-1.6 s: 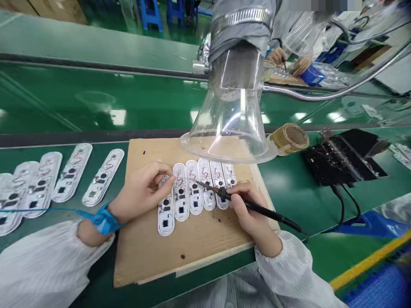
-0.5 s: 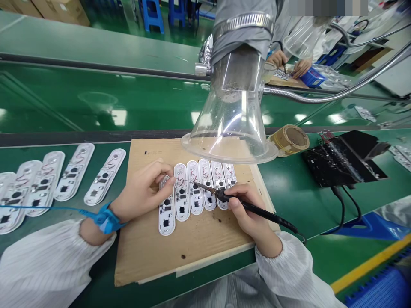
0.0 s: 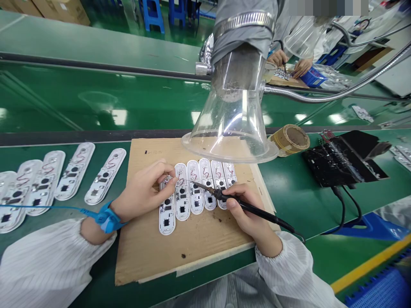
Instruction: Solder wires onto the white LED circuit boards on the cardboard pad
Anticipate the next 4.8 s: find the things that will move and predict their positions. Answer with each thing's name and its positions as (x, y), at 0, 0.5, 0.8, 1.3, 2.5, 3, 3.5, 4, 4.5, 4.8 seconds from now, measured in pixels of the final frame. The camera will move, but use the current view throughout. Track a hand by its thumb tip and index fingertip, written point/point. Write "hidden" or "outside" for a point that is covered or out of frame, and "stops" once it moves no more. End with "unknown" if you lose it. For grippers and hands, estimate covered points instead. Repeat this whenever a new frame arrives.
black soldering iron: (241, 204) (240, 204) (239, 209) (251, 205) (236, 211) (234, 210) (232, 210) (240, 209) (232, 213) (230, 211)
thin solder wire: (180, 179) (180, 179) (180, 179) (174, 176) (168, 183) (169, 184) (170, 185) (156, 183) (168, 186) (168, 186)
left hand: (173, 177)/(173, 181) (174, 177)/(173, 180) (172, 176)/(172, 180) (167, 176)/(167, 179) (161, 182)/(160, 186) (162, 184)/(162, 187) (163, 185)/(162, 189) (149, 180)/(147, 184) (160, 186)/(160, 190) (161, 186)/(161, 190)
right hand: (225, 200)/(224, 195) (224, 200)/(223, 195) (224, 202)/(222, 202) (238, 196)/(235, 197) (220, 202)/(218, 200) (218, 201)/(217, 198) (216, 203)/(214, 200) (226, 200)/(224, 198) (216, 205)/(215, 200) (212, 203)/(212, 199)

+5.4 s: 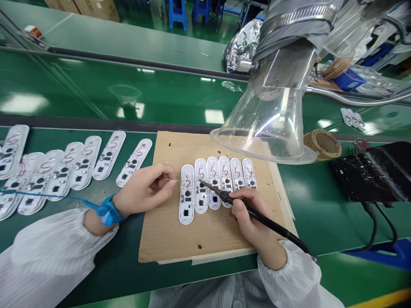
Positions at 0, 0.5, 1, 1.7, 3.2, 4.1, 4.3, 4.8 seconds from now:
black soldering iron: (252, 212) (248, 212) (248, 218) (242, 219) (230, 227) (242, 222) stops
thin solder wire: (175, 180) (179, 185) (176, 189) (180, 189) (175, 189) (180, 189) stops
left hand: (171, 180)/(171, 184) (176, 187)/(172, 186) (171, 188)/(170, 192) (172, 189)/(171, 194) (171, 189)/(168, 193) (176, 189)/(174, 193) stops
right hand: (231, 200)/(231, 196) (236, 201)/(233, 198) (230, 207)/(228, 205) (223, 207)/(222, 205) (212, 217)/(207, 217) (224, 207)/(223, 210) stops

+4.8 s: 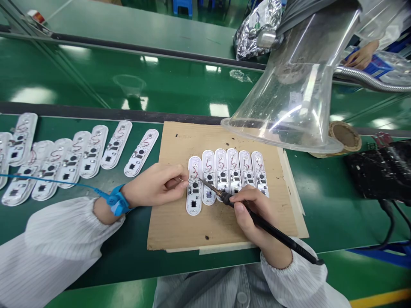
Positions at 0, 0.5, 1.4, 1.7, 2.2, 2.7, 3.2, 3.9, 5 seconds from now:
black soldering iron: (254, 217) (253, 217) (257, 214) (257, 215) (256, 214) (256, 213) (256, 214) (264, 211) (271, 212)
right hand: (234, 201)/(233, 203) (234, 201)/(232, 203) (238, 199)/(236, 201) (237, 199)/(235, 201) (236, 199)/(235, 200) (239, 200)/(236, 200) (238, 200)/(236, 200) (250, 193)/(247, 194) (252, 198)/(251, 199)

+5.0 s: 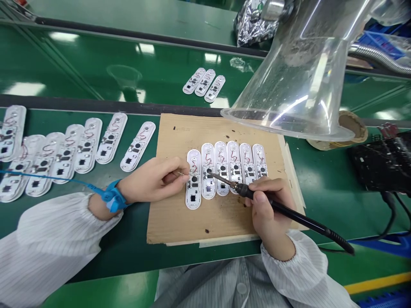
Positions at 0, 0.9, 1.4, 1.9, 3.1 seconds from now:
black soldering iron: (273, 205) (253, 206) (252, 207) (250, 216) (262, 211)
thin solder wire: (187, 175) (188, 177) (188, 176) (187, 175) (182, 167)
left hand: (183, 176)/(184, 178) (183, 176)/(185, 180) (181, 175)/(184, 178) (182, 176)/(185, 178) (177, 168)/(177, 169)
right hand: (253, 191)/(252, 192) (230, 195)/(232, 192) (229, 196)/(233, 197) (229, 197)/(231, 205) (249, 196)/(248, 199)

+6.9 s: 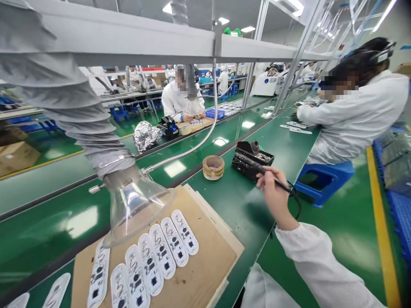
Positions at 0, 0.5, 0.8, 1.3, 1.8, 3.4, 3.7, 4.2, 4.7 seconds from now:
brown cardboard pad: (157, 261) (157, 261) (157, 261) (157, 261) (162, 259) (157, 252) (166, 253) (157, 264) (157, 264)
white oval LED board: (100, 272) (100, 272) (100, 272) (91, 274) outside outside (153, 264) (153, 261) (175, 246)

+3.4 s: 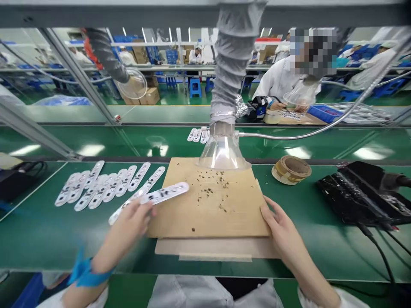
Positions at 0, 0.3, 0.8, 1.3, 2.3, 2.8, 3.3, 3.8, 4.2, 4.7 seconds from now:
black soldering iron: hidden hidden hidden hidden hidden hidden (398, 185) (307, 229) (248, 257) (263, 223)
thin solder wire: hidden hidden hidden hidden hidden hidden hidden (230, 252) (238, 283) (200, 222)
white oval LED board: (164, 193) (209, 202) (208, 201) (225, 205) (217, 203) (223, 203) stops
white oval LED board: (125, 207) (125, 207) (137, 202) (135, 199) (211, 201) stops
white oval LED board: hidden (135, 211) (144, 207) (146, 207) (202, 205) stops
white oval LED board: (152, 180) (152, 180) (152, 180) (152, 180) (154, 176) (186, 205) (193, 201) stops
left hand: (153, 199)/(150, 213) (188, 207)/(182, 219) (143, 215)/(131, 208) (153, 204)/(141, 201) (156, 181)/(149, 182) (186, 211)/(177, 214) (198, 221)/(185, 211) (228, 255)/(223, 264) (242, 291)/(231, 299) (197, 223)/(194, 230)
right hand: (263, 203)/(261, 196) (260, 221)/(262, 208) (209, 222)/(202, 208) (225, 223)/(218, 212) (215, 222)/(210, 206) (290, 215)/(287, 207) unknown

